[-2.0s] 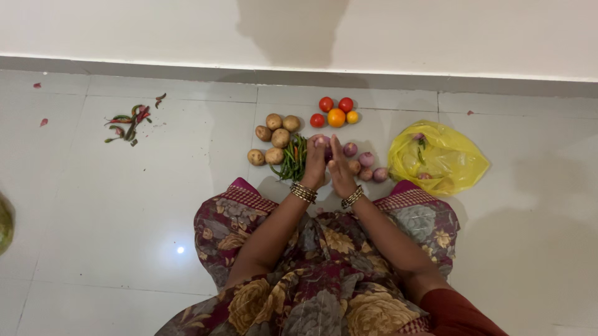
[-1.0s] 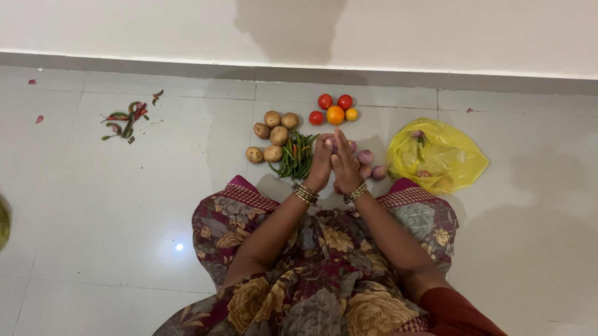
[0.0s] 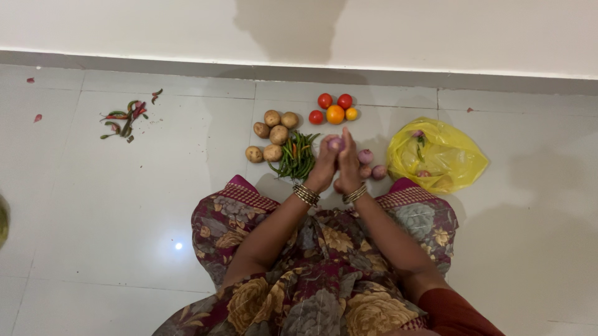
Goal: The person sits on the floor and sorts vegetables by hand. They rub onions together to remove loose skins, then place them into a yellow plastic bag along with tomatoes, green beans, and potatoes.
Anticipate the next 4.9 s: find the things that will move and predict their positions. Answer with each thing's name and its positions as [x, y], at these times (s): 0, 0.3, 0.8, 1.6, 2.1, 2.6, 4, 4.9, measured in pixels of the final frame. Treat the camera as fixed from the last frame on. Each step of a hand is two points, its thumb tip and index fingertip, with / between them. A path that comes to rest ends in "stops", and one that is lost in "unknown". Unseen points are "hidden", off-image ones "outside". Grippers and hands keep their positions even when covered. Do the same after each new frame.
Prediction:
purple onion: [335, 145] [355, 160] [324, 138] [334, 148] [342, 152] [331, 144] stops
left hand: [333, 143]/[339, 137] [357, 163]/[358, 152] [321, 136]/[325, 131] [335, 149]/[335, 138] [340, 149]/[345, 143] [328, 141]/[334, 138] [323, 140]/[328, 134] [330, 141]/[328, 134]
right hand: [345, 151]/[346, 129] [376, 134]/[358, 128] [326, 165]/[333, 139] [343, 147]/[338, 140] [358, 142]/[357, 127] [335, 155]/[343, 131] [332, 159]/[341, 135] [330, 160]/[338, 134]

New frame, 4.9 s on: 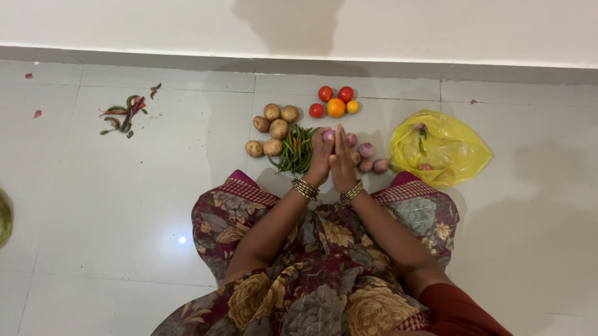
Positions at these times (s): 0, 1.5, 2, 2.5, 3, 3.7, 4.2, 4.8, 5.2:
purple onion: [329, 137] [340, 146] [322, 134] [333, 140] [335, 138] [351, 154] [329, 139] [334, 146] [355, 144]
left hand: [330, 136]/[328, 128] [340, 143]/[343, 144] [311, 132]/[317, 126] [336, 142]/[335, 132] [334, 140]/[334, 129] [351, 157]/[353, 141] [327, 136]/[333, 135] [325, 139]/[329, 143] [323, 139]/[315, 135]
right hand: [330, 155]/[339, 128] [341, 146]/[335, 141] [321, 161]/[327, 136] [338, 147]/[347, 125] [340, 141]/[347, 123] [376, 132]/[359, 119] [333, 152]/[337, 132] [331, 147]/[334, 134] [354, 153]/[360, 138]

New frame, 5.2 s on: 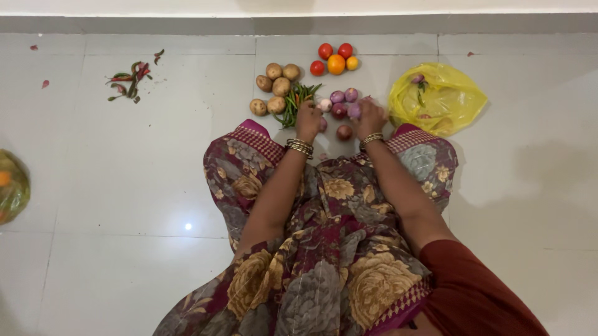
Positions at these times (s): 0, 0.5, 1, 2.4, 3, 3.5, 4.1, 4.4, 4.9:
purple onion: [354, 110] [337, 121] [333, 125] [328, 123] stops
pale purple onion: [418, 79] [418, 79] [418, 79] [418, 79] [418, 79] [418, 79] [428, 73] [432, 77] [440, 83]
left hand: [320, 105]/[313, 102] [324, 129]/[324, 122] [327, 132]/[319, 122] [338, 147]/[336, 139] [337, 148]/[336, 140] [338, 149]/[336, 141] [338, 153]/[338, 145] stops
right hand: [353, 120]/[360, 103] [339, 129]/[338, 110] [335, 132]/[327, 114] [415, 132]/[419, 124] [426, 132]/[440, 119] [421, 111]/[426, 108] [422, 88]/[420, 88] [426, 93]/[436, 87] [428, 88]/[433, 91]

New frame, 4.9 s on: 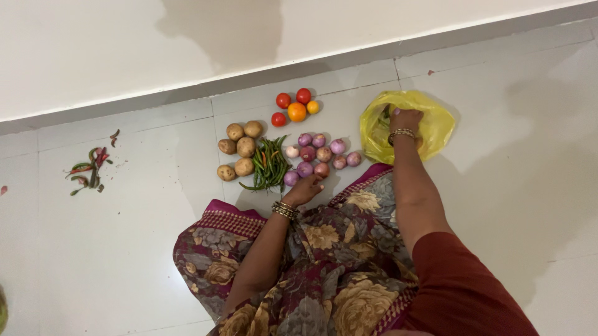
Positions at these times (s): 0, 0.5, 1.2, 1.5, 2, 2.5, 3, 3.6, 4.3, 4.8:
pale purple onion: [397, 113] [385, 106] [379, 111] [384, 115] [350, 115] [297, 126] [282, 130] [282, 134] [276, 140] [313, 149]
left hand: [323, 187]/[321, 179] [325, 193]/[322, 189] [341, 204]/[341, 195] [336, 201]/[337, 196] [330, 156]/[326, 145] [295, 124]/[304, 121] [285, 129]/[282, 116] [294, 133]/[289, 120] [284, 135]/[283, 126] [320, 149]/[315, 135]
right hand: [392, 110]/[398, 112] [379, 105]/[391, 103] [371, 118]/[381, 106] [379, 120]/[394, 110] [347, 120]/[349, 105] [301, 133]/[299, 112] [302, 140]/[293, 123] [293, 156]/[298, 125] [287, 160]/[288, 131] [333, 118]/[324, 109]

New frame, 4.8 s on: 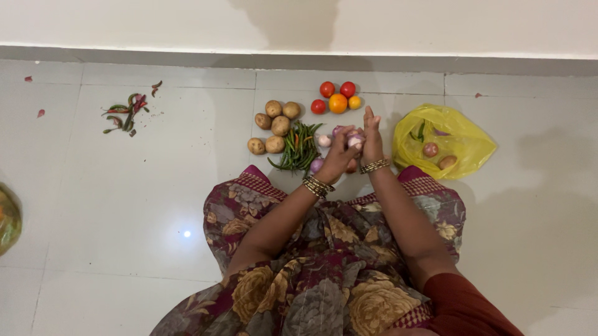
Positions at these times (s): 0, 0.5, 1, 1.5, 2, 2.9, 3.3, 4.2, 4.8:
pale purple onion: [355, 142] [321, 127] [352, 139] [331, 129] [337, 132] [335, 130] [327, 127] [336, 130] [332, 130]
left hand: [358, 145]/[356, 130] [319, 125]/[324, 119] [352, 141]/[353, 131] [329, 126]/[336, 123] [336, 127]/[340, 126] [333, 128]/[339, 126] [326, 125]/[334, 124] [333, 129]/[339, 128] [329, 128]/[338, 128]
right hand: [378, 117]/[369, 107] [324, 150]/[329, 124] [370, 121]/[366, 107] [334, 138]/[341, 115] [339, 130]/[348, 110] [342, 133]/[347, 112] [335, 139]/[338, 116] [341, 133]/[347, 113] [337, 135]/[345, 114]

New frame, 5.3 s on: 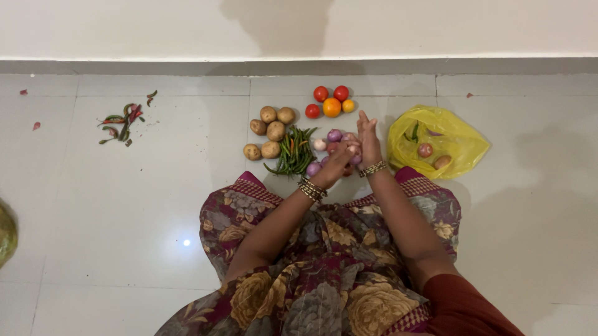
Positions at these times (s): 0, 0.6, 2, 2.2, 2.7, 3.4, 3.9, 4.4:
pale purple onion: [353, 150] [318, 132] [351, 150] [333, 138] [324, 132] [332, 137] [327, 139] [336, 140]
left hand: [351, 147]/[358, 148] [314, 130]/[325, 128] [351, 149]/[356, 143] [330, 136]/[338, 131] [322, 130]/[330, 127] [330, 136]/[338, 135] [317, 129]/[332, 132] [329, 133]/[335, 135]
right hand: [376, 120]/[363, 112] [323, 152]/[328, 128] [372, 121]/[362, 112] [340, 136]/[343, 116] [328, 145]/[335, 122] [334, 140]/[333, 126] [329, 156]/[327, 131] [335, 152]/[339, 128]

